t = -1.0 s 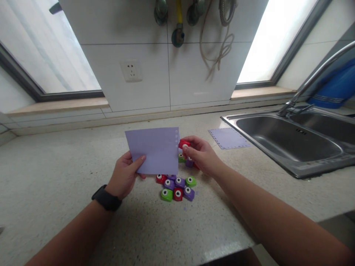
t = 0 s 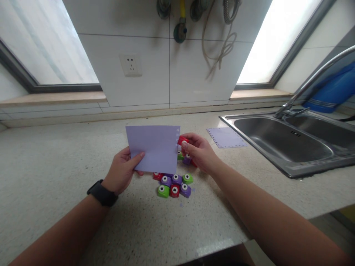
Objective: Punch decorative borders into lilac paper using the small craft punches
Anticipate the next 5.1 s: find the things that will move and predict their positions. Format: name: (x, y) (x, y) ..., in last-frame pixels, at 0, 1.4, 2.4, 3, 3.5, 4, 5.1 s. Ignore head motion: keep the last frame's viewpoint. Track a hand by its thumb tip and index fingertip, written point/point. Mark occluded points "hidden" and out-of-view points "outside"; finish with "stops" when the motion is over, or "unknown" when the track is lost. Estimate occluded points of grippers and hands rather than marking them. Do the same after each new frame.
red craft punch: (183, 141) (178, 151) (178, 150) (179, 151) (179, 151) (180, 153) (181, 155)
right hand: (181, 144)/(181, 140) (174, 157)/(175, 149) (174, 152)/(175, 149) (174, 156)/(176, 152) (174, 156)/(176, 151) (175, 158)/(179, 153) (175, 161)/(181, 154)

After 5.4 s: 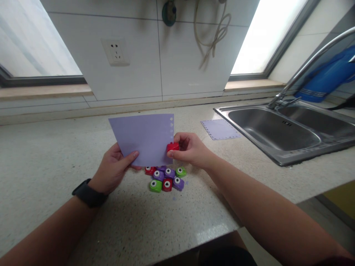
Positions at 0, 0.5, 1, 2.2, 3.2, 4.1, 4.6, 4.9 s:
lilac paper sheet: (145, 140) (144, 139) (143, 139) (143, 140) (143, 139) (141, 143) (135, 163) (134, 164)
red craft punch: (173, 149) (173, 148) (173, 148) (173, 148) (173, 148) (176, 153) (178, 160) (178, 160)
left hand: (140, 154)/(136, 145) (139, 154)/(136, 144) (140, 153)/(135, 142) (140, 153)/(135, 144) (140, 154)/(135, 144) (139, 155)/(137, 147) (129, 153)/(133, 145) (129, 154)/(134, 144)
right hand: (166, 156)/(174, 148) (166, 155)/(174, 147) (166, 156)/(173, 147) (167, 158)/(175, 147) (167, 159)/(175, 148) (170, 163)/(179, 153) (170, 166)/(172, 159) (170, 166)/(172, 160)

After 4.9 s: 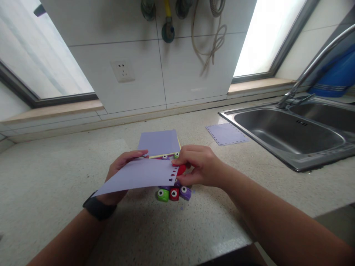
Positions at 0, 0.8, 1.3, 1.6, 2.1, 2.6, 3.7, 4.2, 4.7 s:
lilac paper sheet: (141, 174) (147, 175) (145, 158) (145, 146) (144, 145) (140, 143) (140, 143) (138, 142) (134, 140)
red craft punch: (181, 170) (181, 167) (179, 151) (182, 143) (177, 147) (175, 161) (178, 165) stops
left hand: (136, 164)/(140, 155) (143, 173)/(144, 157) (136, 161)/(139, 155) (138, 159)/(139, 155) (138, 157)/(138, 154) (136, 155)/(136, 152) (136, 155)/(137, 152) (135, 154)/(135, 152) (133, 153)/(133, 151)
right hand: (174, 176)/(176, 170) (175, 174)/(174, 164) (177, 160)/(175, 149) (179, 149)/(179, 136) (178, 147)/(177, 145) (174, 155)/(175, 157) (179, 147)/(182, 153) (178, 163)/(178, 163) (166, 167)/(155, 163)

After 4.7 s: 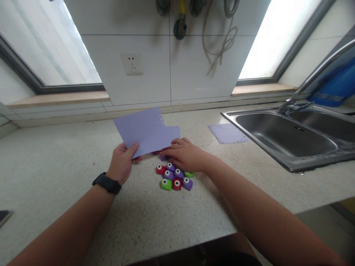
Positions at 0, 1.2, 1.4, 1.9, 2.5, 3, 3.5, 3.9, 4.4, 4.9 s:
lilac paper sheet: (141, 132) (141, 132) (142, 133) (143, 133) (144, 133) (148, 136) stops
purple craft punch: hidden (174, 153) (174, 153) (175, 152) (183, 136) (177, 137) (176, 139) (175, 141) (177, 139) (177, 137)
right hand: (171, 159)/(160, 155) (177, 157)/(168, 150) (176, 157)/(171, 153) (175, 156)/(173, 151) (179, 138)/(180, 132) (178, 137)/(177, 133) (177, 139)/(175, 136) (175, 141)/(175, 137) (177, 140)/(176, 135) (178, 138)/(177, 133)

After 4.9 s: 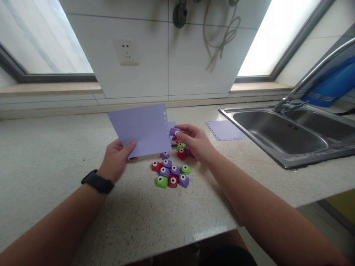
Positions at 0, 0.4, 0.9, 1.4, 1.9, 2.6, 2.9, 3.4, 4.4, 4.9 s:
lilac paper sheet: (141, 130) (142, 131) (143, 131) (148, 134) stops
purple craft punch: (175, 132) (175, 131) (174, 131) (177, 131) (183, 128) (177, 131) (176, 131) (175, 134) (173, 143) (172, 143)
right hand: (176, 133)/(175, 128) (176, 133)/(176, 127) (178, 129)/(176, 130) (180, 127)/(180, 132) (185, 129)/(185, 120) (179, 131)/(180, 128) (179, 131)/(179, 129) (176, 133)/(177, 132) (172, 143)/(172, 137) (171, 144)/(171, 138)

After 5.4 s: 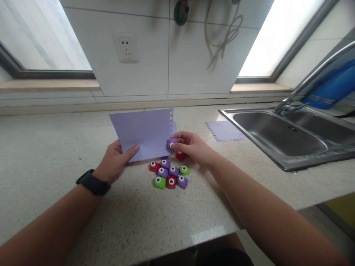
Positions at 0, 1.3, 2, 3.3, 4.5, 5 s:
lilac paper sheet: (144, 134) (145, 135) (146, 135) (146, 136) (143, 164) (142, 165)
purple craft punch: (172, 144) (175, 147) (175, 147) (175, 147) (178, 156) (178, 155)
left hand: (139, 147)/(139, 139) (142, 148)/(141, 142) (142, 149)/(141, 141) (143, 148)/(142, 141) (141, 157)/(143, 147) (141, 157)/(144, 147)
right hand: (170, 145)/(171, 141) (169, 153)/(174, 145) (170, 151)/(175, 146) (169, 152)/(177, 146) (177, 160)/(176, 155) (175, 159)/(174, 154)

